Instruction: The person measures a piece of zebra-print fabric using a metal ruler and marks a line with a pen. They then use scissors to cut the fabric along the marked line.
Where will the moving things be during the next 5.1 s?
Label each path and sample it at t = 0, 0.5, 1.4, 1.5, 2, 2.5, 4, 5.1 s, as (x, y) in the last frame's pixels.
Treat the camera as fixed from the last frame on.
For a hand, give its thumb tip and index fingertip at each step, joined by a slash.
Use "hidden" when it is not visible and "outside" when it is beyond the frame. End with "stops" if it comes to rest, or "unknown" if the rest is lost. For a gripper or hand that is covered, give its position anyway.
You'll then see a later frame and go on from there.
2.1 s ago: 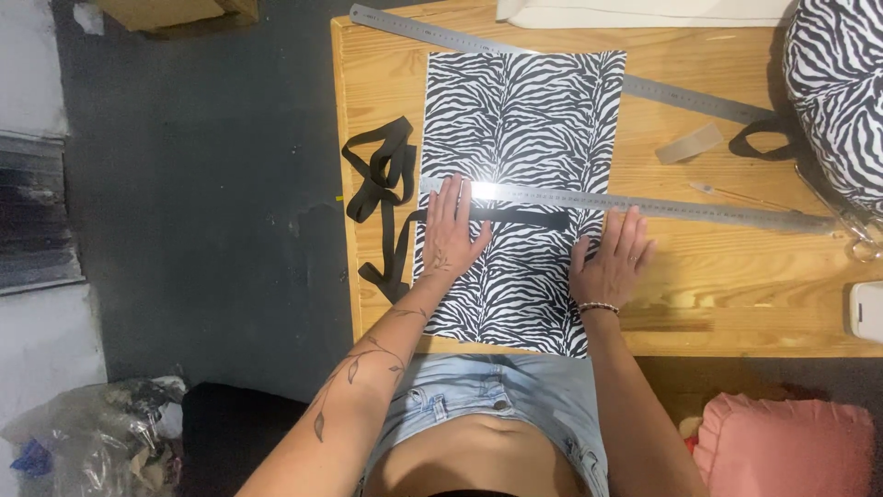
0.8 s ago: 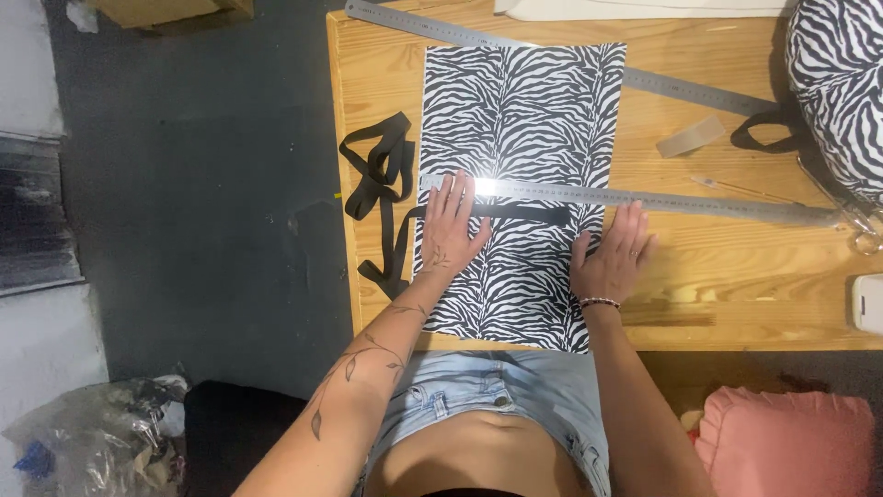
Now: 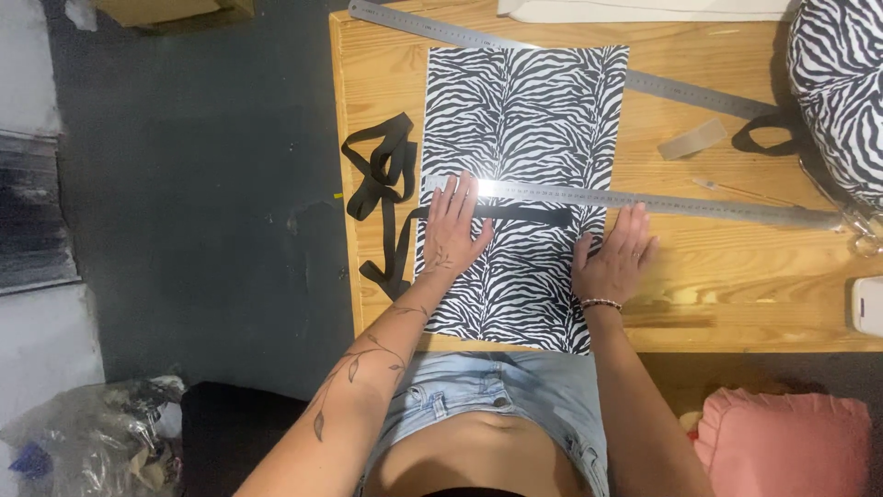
pen: (742, 192) (742, 192) (657, 231) (589, 222) (515, 188) (570, 187) (632, 218) (535, 227)
left hand: (489, 220)/(477, 179) (489, 221)/(476, 180) (466, 206)/(463, 175) (464, 205)/(461, 172) (468, 203)/(463, 171) stops
right hand: (585, 238)/(625, 208) (619, 226)/(642, 203) (670, 236)/(673, 231) (635, 231)/(645, 213) (546, 168)/(536, 172) (585, 180)/(590, 182) (632, 212)/(636, 214) (524, 243)/(526, 215)

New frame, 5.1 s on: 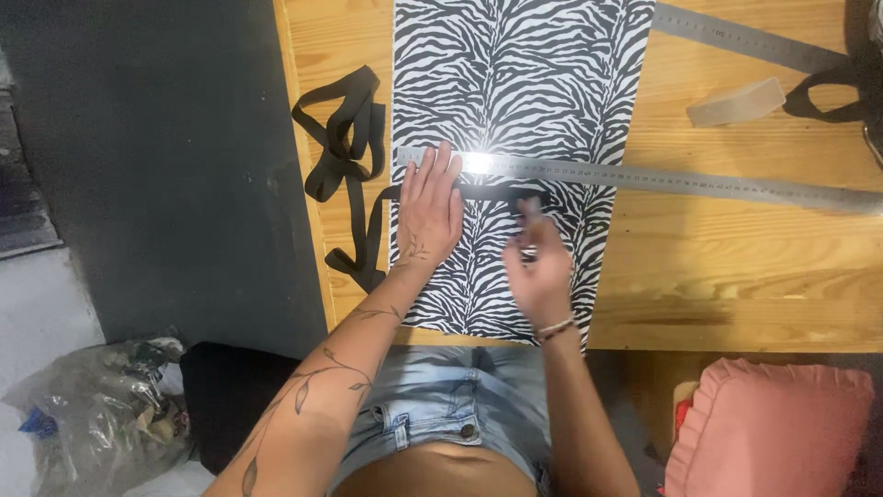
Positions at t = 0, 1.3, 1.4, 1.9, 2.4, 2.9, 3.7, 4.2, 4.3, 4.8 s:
pen: (530, 225) (536, 253) (540, 242) (512, 206) (510, 204) (600, 224) (615, 220) (670, 242) (705, 246) (716, 249)
left hand: (457, 190)/(461, 157) (451, 190)/(455, 154) (446, 192)/(447, 150) (441, 190)/(442, 145) (443, 192)/(443, 146) (441, 193)/(443, 146) (445, 195)/(447, 148) stops
right hand: (516, 243)/(520, 208) (524, 236)/(501, 237) (549, 238)/(518, 238) (511, 207)/(507, 200) (511, 205)/(506, 198) (613, 224)/(597, 217) (624, 216)/(605, 213) (678, 232)/(655, 232) (725, 247)/(691, 242) (744, 242)/(693, 250)

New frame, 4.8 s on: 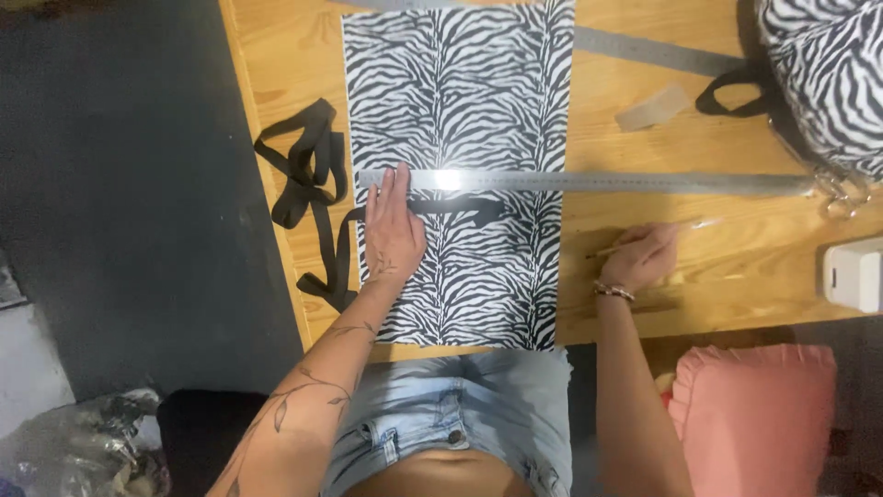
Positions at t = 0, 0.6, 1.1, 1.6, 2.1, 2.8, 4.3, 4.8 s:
pen: (655, 237) (647, 236) (651, 236) (653, 234) (653, 234) (648, 233) (651, 227) (630, 227)
left hand: (409, 210)/(405, 167) (411, 213)/(407, 167) (415, 217)/(411, 172) (414, 216)/(410, 171) (412, 217)/(410, 178) (409, 214)/(416, 196) (404, 214)/(400, 175) (409, 212)/(406, 172)
right hand: (677, 228)/(636, 240) (666, 222)/(629, 240) (673, 225)/(628, 240) (671, 225)/(627, 239) (671, 223)/(629, 238) (666, 222)/(627, 241) (659, 215)/(641, 233) (793, 211)/(797, 201)

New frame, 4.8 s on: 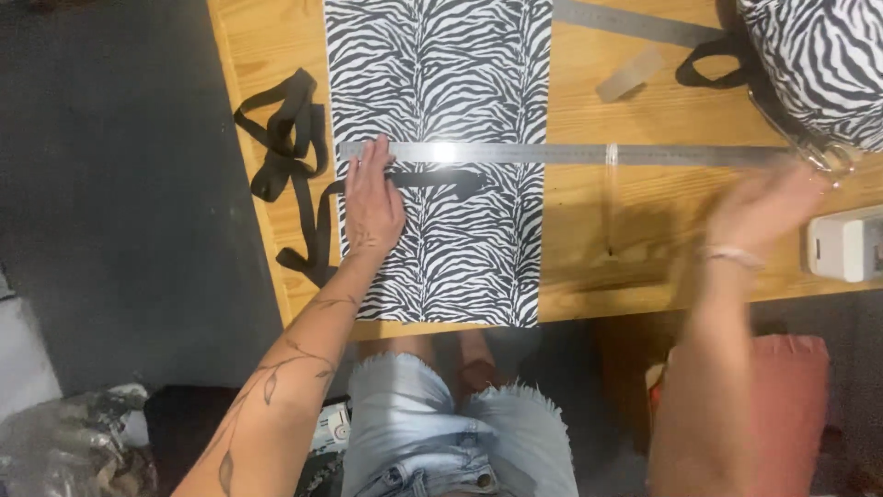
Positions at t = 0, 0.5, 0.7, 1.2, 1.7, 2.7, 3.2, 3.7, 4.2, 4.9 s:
metal scissors: (802, 144) (766, 152) (742, 178) (651, 261) (377, 276) (366, 244) (365, 238) (349, 240) (348, 238) (358, 237)
left hand: (386, 181)/(382, 139) (384, 183)/(380, 142) (377, 188)/(375, 144) (381, 190)/(376, 144) (378, 180)/(376, 165) (383, 184)/(383, 187) (377, 187)/(385, 192) (374, 186)/(382, 186) stops
right hand: (769, 180)/(773, 169) (766, 203)/(770, 209) (748, 204)/(746, 217) (639, 274)/(657, 295) (400, 300)/(420, 313) (383, 278)/(392, 301) (378, 258)/(396, 286) (368, 256)/(391, 287) (369, 253)/(391, 287) (376, 251)/(396, 282)

